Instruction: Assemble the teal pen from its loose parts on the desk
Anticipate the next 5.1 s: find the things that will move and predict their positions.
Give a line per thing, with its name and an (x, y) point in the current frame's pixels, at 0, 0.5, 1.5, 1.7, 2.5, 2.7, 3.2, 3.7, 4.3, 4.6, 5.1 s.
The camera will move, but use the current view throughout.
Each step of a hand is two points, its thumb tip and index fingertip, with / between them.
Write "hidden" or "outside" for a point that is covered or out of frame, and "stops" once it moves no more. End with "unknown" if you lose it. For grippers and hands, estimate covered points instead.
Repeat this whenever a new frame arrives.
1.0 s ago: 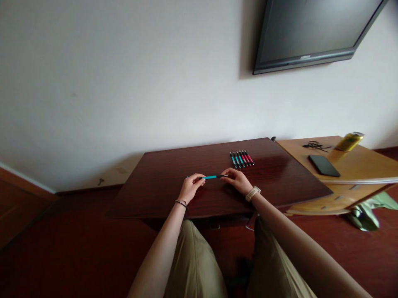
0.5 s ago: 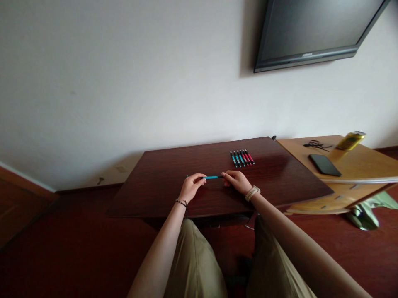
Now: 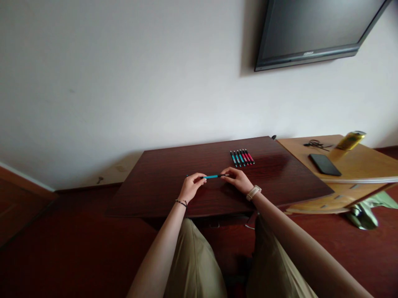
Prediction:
left hand: (205, 180)/(207, 178) (191, 173)/(189, 167) (201, 176)/(199, 172) (201, 176)/(200, 172) (202, 177)/(201, 174) (202, 176)/(201, 175) (201, 176)/(202, 175) (202, 178)/(200, 178) (200, 174)/(202, 176) stops

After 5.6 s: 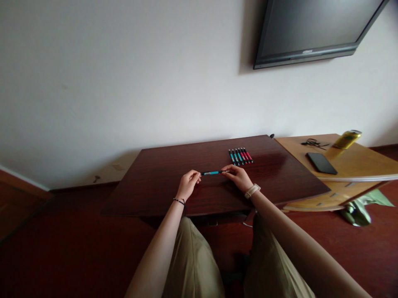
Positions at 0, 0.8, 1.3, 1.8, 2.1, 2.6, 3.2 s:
teal pen: (212, 173) (212, 173) (212, 175) (211, 174) (217, 174) (221, 161) (226, 158)
left hand: (200, 174)/(200, 176) (201, 175)/(201, 178) (200, 175)/(201, 178) (199, 175)/(200, 175) (210, 180)/(212, 177) (221, 170)/(225, 165) (229, 167)/(231, 165)
right hand: (223, 174)/(223, 171) (223, 174)/(223, 171) (224, 171)/(226, 178) (222, 174)/(223, 173) (225, 172)/(225, 165) (230, 167)/(232, 158) (231, 166)/(232, 159)

